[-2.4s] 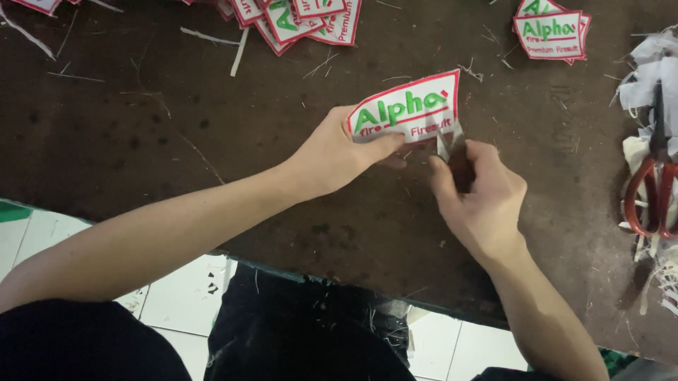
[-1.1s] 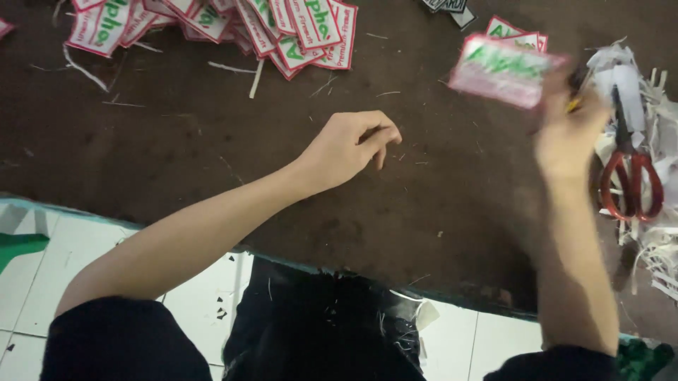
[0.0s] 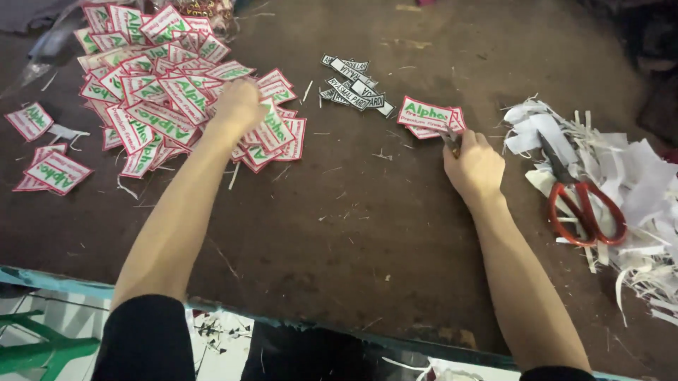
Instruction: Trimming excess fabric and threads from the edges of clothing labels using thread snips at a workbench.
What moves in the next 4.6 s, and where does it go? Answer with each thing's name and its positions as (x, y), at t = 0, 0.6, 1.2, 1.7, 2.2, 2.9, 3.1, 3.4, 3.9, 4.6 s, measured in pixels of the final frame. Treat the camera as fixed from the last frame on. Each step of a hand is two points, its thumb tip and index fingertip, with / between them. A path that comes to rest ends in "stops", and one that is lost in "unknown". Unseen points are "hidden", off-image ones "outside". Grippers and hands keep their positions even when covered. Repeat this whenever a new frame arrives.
red-bordered Alpha label: hidden (340, 163) (335, 167) (340, 174) (342, 175) (340, 176) (336, 179) (332, 181) (336, 172) (330, 159)
yellow-handled thread snips: (452, 144) (381, 173) (368, 193) (361, 194) (355, 196) (344, 197) (345, 197) (346, 200) (381, 209) (363, 200)
left hand: (266, 111)/(255, 102) (323, 168)/(323, 166) (310, 171)/(330, 166) (314, 174)/(344, 173) (316, 176)/(346, 175) (314, 175)/(340, 178) (311, 176)/(340, 176) (310, 176)/(338, 188) (311, 173)/(339, 169) (308, 169)/(331, 165)
right hand: (449, 148)/(463, 143) (367, 172)/(370, 173) (355, 196)/(372, 166) (356, 198)/(368, 183) (352, 208)/(362, 186) (340, 204)/(352, 190) (342, 206)/(352, 190) (342, 208)/(352, 193) (350, 218)/(371, 187) (350, 203)/(371, 192)

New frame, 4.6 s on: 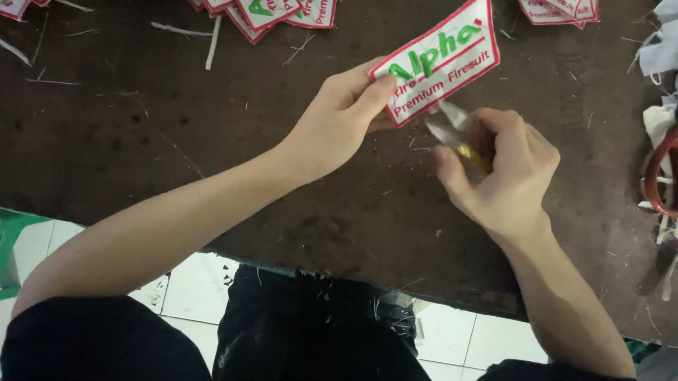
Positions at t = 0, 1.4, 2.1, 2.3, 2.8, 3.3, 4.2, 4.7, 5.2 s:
red-bordered Alpha label: (438, 64) (450, 86) (440, 84) (438, 87) (439, 94) (438, 105) (439, 142) (433, 123) (423, 135)
yellow-handled thread snips: (461, 142) (437, 139) (440, 136) (442, 133) (462, 112) (512, 75) (543, 89) (559, 96) hidden
left hand: (395, 79)/(428, 71) (404, 97)/(440, 99) (400, 86)/(435, 103) (400, 90)/(438, 99) (405, 96)/(435, 104) (406, 104)/(415, 121) (406, 139)/(430, 125) (402, 123)/(430, 107) (396, 121)/(385, 134)
right hand: (441, 145)/(474, 129) (425, 152)/(455, 139) (424, 154)/(457, 144) (432, 142)/(457, 150) (445, 125)/(483, 117) (504, 95)/(515, 94) unknown

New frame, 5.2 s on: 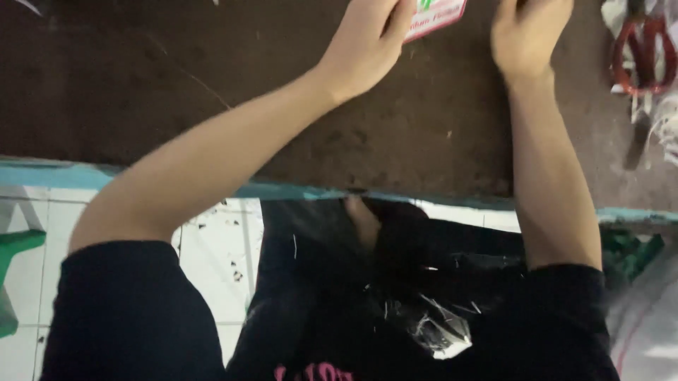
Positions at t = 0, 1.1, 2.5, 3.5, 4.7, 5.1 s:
red-bordered Alpha label: (432, 13) outside outside outside outside outside
yellow-handled thread snips: hidden (464, 22) outside outside outside outside
left hand: (408, 3)/(398, 22) outside outside outside outside outside
right hand: outside/(528, 11) (446, 36)/outside (446, 6)/outside (431, 11)/outside (440, 12)/outside (433, 11)/outside

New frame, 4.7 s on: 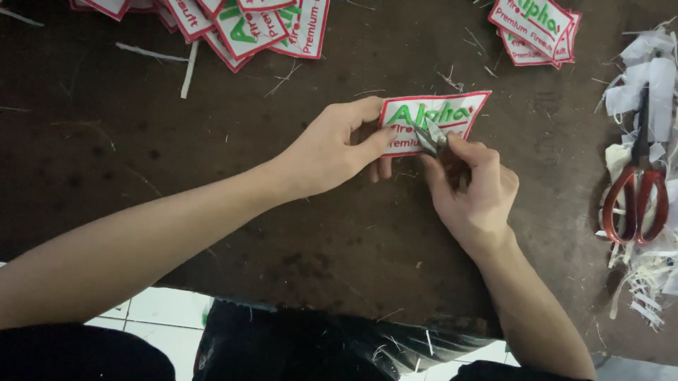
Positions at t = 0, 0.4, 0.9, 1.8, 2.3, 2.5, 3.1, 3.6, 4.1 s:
red-bordered Alpha label: (429, 123) (428, 122) (426, 119) (419, 117) (419, 117) (418, 117) (426, 146) (419, 128) (423, 130)
yellow-handled thread snips: (439, 146) (429, 141) (434, 146) (423, 146) (418, 147) (455, 163) (418, 226) (443, 154) (440, 146)
left hand: (393, 135)/(406, 138) (393, 141)/(409, 135) (393, 140)/(410, 124) (390, 133)/(399, 135) (392, 132)/(401, 134) (387, 134)/(411, 119) (370, 165)/(420, 153) (384, 142)/(421, 119) (391, 128)/(420, 122)
right hand: (429, 157)/(455, 138) (422, 155)/(449, 136) (423, 158)/(454, 140) (414, 159)/(442, 141) (415, 155)/(432, 141) (432, 161)/(458, 139) (427, 189)/(419, 144) (419, 158)/(448, 134) (423, 156)/(444, 148)

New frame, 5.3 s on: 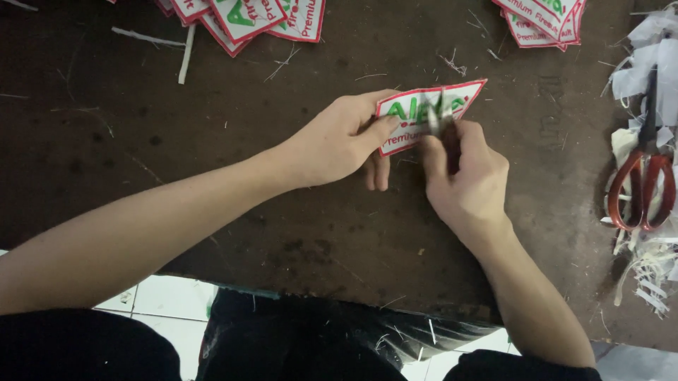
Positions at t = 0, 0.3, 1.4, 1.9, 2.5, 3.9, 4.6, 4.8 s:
red-bordered Alpha label: (427, 115) (430, 123) (428, 121) (431, 130) (430, 131) (420, 148) (416, 146) (419, 137)
yellow-handled thread snips: (442, 127) (462, 158) (437, 157) (459, 171) (441, 159) (459, 129) (415, 185) (446, 184)
left hand: (396, 119)/(422, 110) (394, 127)/(418, 118) (399, 139)/(422, 128) (397, 139)/(425, 132) (393, 149)/(433, 118) (401, 142)/(427, 137) (397, 135)/(409, 138) (395, 122)/(411, 123)
right hand: (431, 137)/(447, 132) (426, 142)/(453, 119) (435, 142)/(444, 121) (452, 143)/(447, 152) (435, 132)/(443, 125) (444, 137)/(480, 120) (419, 150)/(416, 147) (434, 152)/(444, 160)

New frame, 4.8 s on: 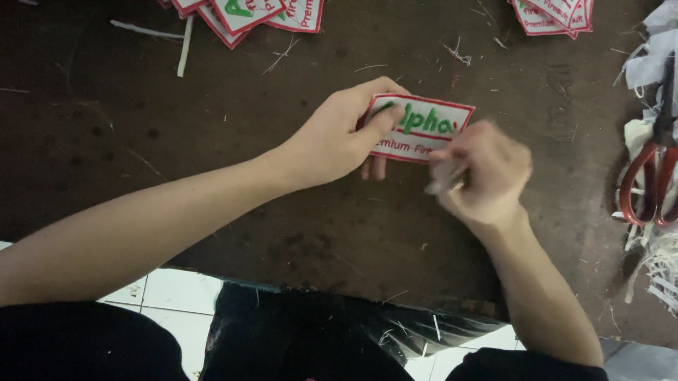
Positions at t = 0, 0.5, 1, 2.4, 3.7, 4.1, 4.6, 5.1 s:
red-bordered Alpha label: (420, 128) (411, 129) (414, 131) (429, 130) (422, 142) (413, 133) (406, 137) (407, 135)
yellow-handled thread snips: (448, 177) (456, 140) (452, 135) (494, 123) (445, 166) (475, 140) (448, 132) (472, 127)
left hand: (395, 113)/(412, 113) (393, 120)/(410, 117) (396, 121)/(412, 119) (413, 135)/(400, 129) (413, 132)/(436, 124) (407, 117)/(427, 114) (406, 126)/(418, 137) (407, 119)/(416, 136)
right hand: (435, 144)/(446, 152) (436, 141)/(468, 115) (437, 140)/(463, 119) (462, 118)/(465, 141) (450, 152)/(453, 138) (456, 146)/(491, 123) (436, 142)/(472, 133) (463, 140)/(492, 120)

